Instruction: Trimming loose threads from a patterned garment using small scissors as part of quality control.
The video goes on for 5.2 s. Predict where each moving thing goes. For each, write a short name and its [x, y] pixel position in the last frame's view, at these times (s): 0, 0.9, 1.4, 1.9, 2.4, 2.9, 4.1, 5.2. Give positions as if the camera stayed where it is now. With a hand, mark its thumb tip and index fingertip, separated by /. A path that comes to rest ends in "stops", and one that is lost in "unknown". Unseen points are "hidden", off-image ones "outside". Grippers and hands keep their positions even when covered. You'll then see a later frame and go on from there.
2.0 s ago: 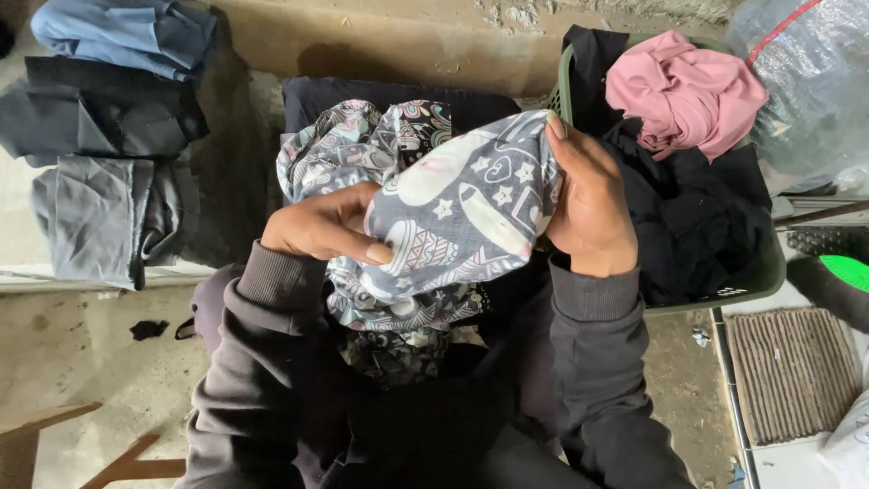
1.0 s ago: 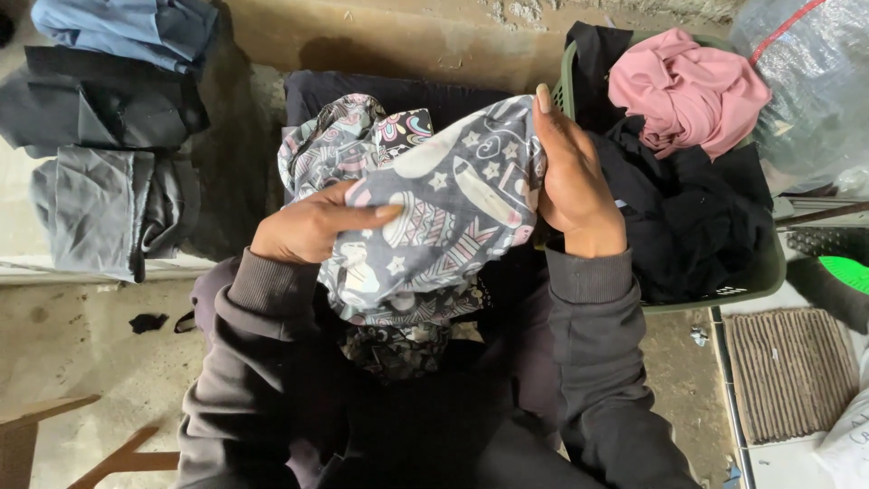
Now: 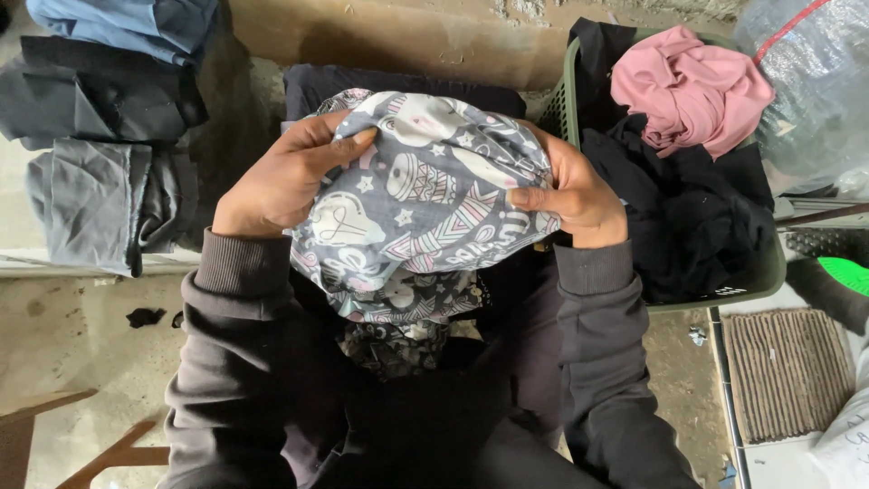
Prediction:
doodle-patterned fabric garment: [424, 193] [419, 169] [412, 164] [422, 168] [374, 182] [386, 184] [400, 160] [405, 85]
small thread snips: hidden hidden hidden hidden [479, 141] [475, 143] [493, 190] [534, 130]
left hand: [372, 134]/[376, 154] [354, 98]/[379, 114] [333, 98]/[360, 83] [346, 106]/[359, 91] [341, 95]/[368, 101] [360, 102]/[396, 100] [370, 58]/[403, 76] [425, 69]/outside
right hand: [504, 196]/[492, 121] [528, 173]/[503, 82] [513, 160]/[510, 97] [513, 150]/[508, 113] [487, 151]/[493, 141] [479, 153]/[478, 151] [423, 213]/[452, 190] [467, 119]/[473, 128]

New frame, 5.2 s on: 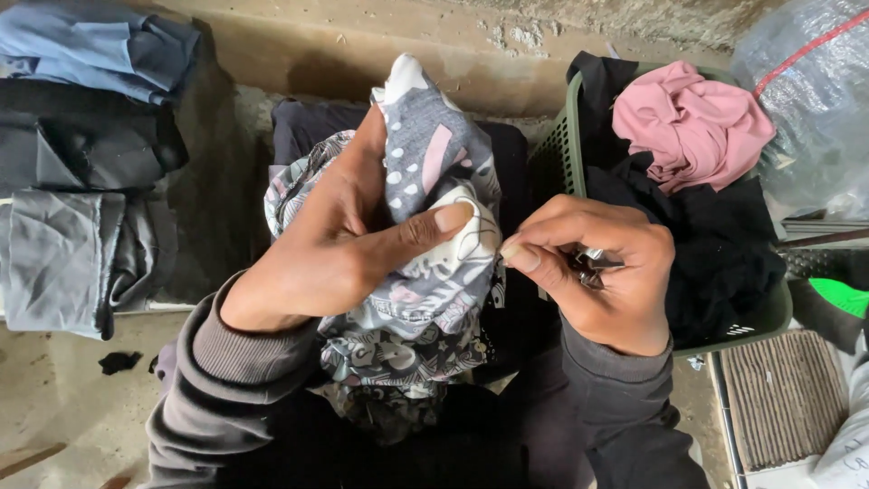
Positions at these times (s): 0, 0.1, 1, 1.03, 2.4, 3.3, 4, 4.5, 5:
doodle-patterned fabric garment: [434, 211] [438, 218] [432, 203] [434, 203] [438, 209] [427, 224] [464, 240] [449, 226] [455, 236]
small thread snips: [589, 265] [590, 266] [572, 259] [570, 262] [528, 261] hidden [643, 243] [609, 267] [605, 272]
left hand: [466, 209]/[459, 84] [462, 200]/[459, 79] [467, 237]/[460, 129] [468, 237]/[459, 143] [484, 250]/[477, 121] [406, 283]/[457, 129] [464, 193]/[482, 205] [481, 229]/[419, 219] [462, 223]/[455, 198]
right hand: [506, 245]/[512, 251] [512, 245]/[519, 251] [604, 273]/[555, 218] [591, 278]/[550, 224] [528, 267]/[522, 246] [519, 197]/[480, 133] [556, 223]/[564, 235] [520, 240]/[548, 236] [525, 238]/[541, 204]

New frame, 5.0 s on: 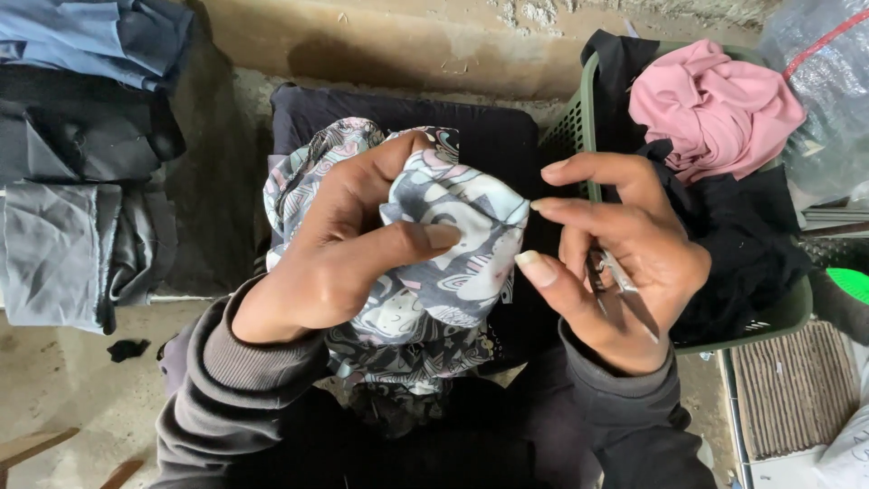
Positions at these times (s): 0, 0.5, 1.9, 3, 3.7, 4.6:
small thread snips: [618, 283] [602, 283] [617, 266] [628, 259] [574, 242] [574, 248]
left hand: [459, 229]/[451, 203] [476, 244]/[469, 237] [497, 244]/[495, 228] [501, 242]/[453, 165] [493, 264]/[467, 153] [495, 271]/[474, 163]
right hand: [529, 244]/[547, 206] [520, 234]/[522, 223] [529, 258]/[535, 240] [548, 211]/[562, 190] [563, 254]/[556, 209] [551, 246]/[561, 229]

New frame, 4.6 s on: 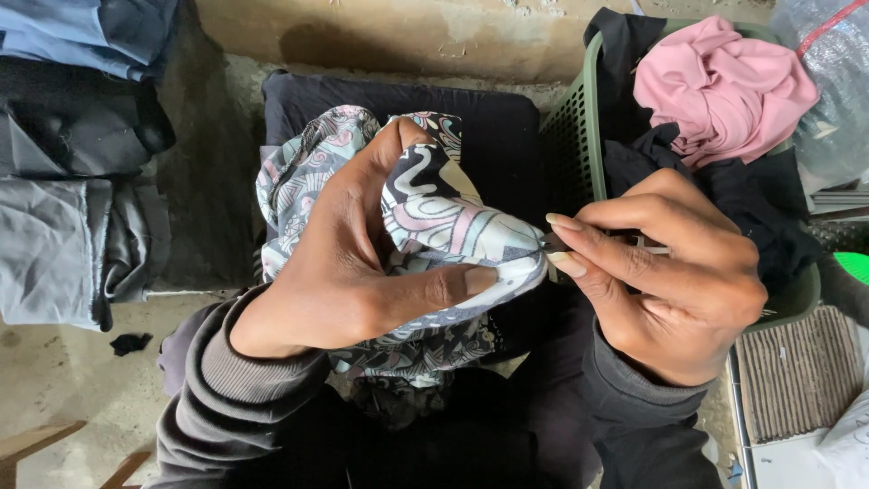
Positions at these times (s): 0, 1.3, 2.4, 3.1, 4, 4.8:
doodle-patterned fabric garment: [455, 238] [461, 237] [458, 252] [463, 244] [459, 273] [461, 269]
small thread snips: [577, 244] [613, 247] [624, 273] [562, 247] [542, 255] [553, 258]
left hand: [492, 272]/[468, 156] [498, 269]/[486, 158] [491, 227]/[450, 146] [492, 253]/[463, 144] [496, 239]/[493, 121] [497, 241]/[492, 125]
right hand: [552, 242]/[563, 225] [594, 243]/[599, 208] [552, 225]/[561, 231] [559, 260]/[548, 207] [540, 264]/[538, 225] [556, 270]/[551, 235]

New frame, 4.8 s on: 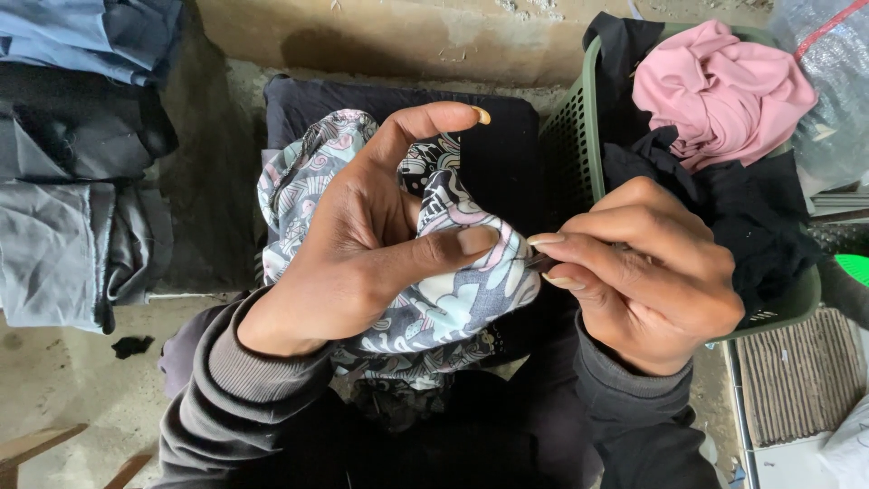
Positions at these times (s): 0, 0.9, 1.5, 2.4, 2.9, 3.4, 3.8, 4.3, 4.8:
doodle-patterned fabric garment: [459, 269] [441, 261] [436, 273] [431, 270] [486, 268] [460, 277] [420, 282] [440, 242] [440, 221]
small thread snips: [550, 258] [636, 362] [579, 283] [562, 256] [685, 263] [657, 264] [535, 229] [620, 214] [609, 225]
left hand: [493, 241]/[489, 127] [471, 250]/[486, 180] [435, 267]/[442, 217] [378, 257]/[377, 207] [506, 284]/[490, 226] [433, 293]/[462, 242] [378, 317]/[432, 263] [388, 165]/[384, 132] [371, 127]/[355, 76]
right hand: [553, 270]/[548, 236] [562, 434]/[539, 357] [477, 291]/[496, 275] [483, 279]/[471, 236] [585, 230]/[575, 232] [573, 265]/[548, 261] [483, 279]/[449, 257] [560, 260]/[527, 225] [525, 274]/[576, 259]

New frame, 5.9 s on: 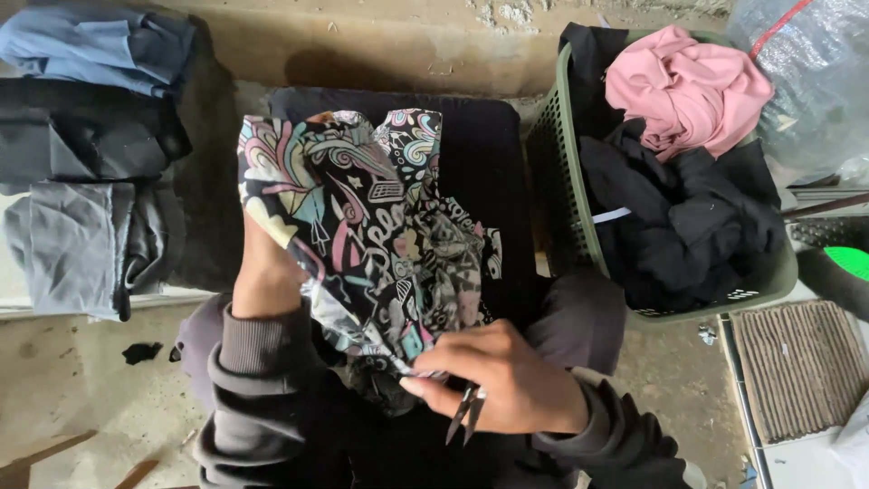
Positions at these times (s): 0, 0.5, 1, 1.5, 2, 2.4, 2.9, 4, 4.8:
doodle-patterned fabric garment: [346, 244] [360, 257] [413, 252] [434, 284] [446, 298] [459, 295] [459, 328] [454, 344] [471, 356]
small thread snips: [468, 407] [556, 320] [592, 280] [567, 327] [588, 306] [640, 291] [630, 309] [539, 322] [549, 311]
left hand: [297, 151]/[279, 169] [318, 190]/[306, 192] [328, 245]/[330, 235] [389, 237]/[407, 216] [422, 269]/[462, 248] [344, 236]/[410, 158] [494, 316]/[492, 288] [503, 350]/[499, 323] [496, 330]/[496, 333]
right hand: [406, 383]/[420, 373] [490, 281]/[498, 263] [489, 269]/[508, 217] [458, 295]/[467, 241] [481, 268]/[498, 263] [528, 234]/[546, 237] [530, 292]/[538, 234] [556, 346]/[531, 290] [547, 331]/[536, 289]

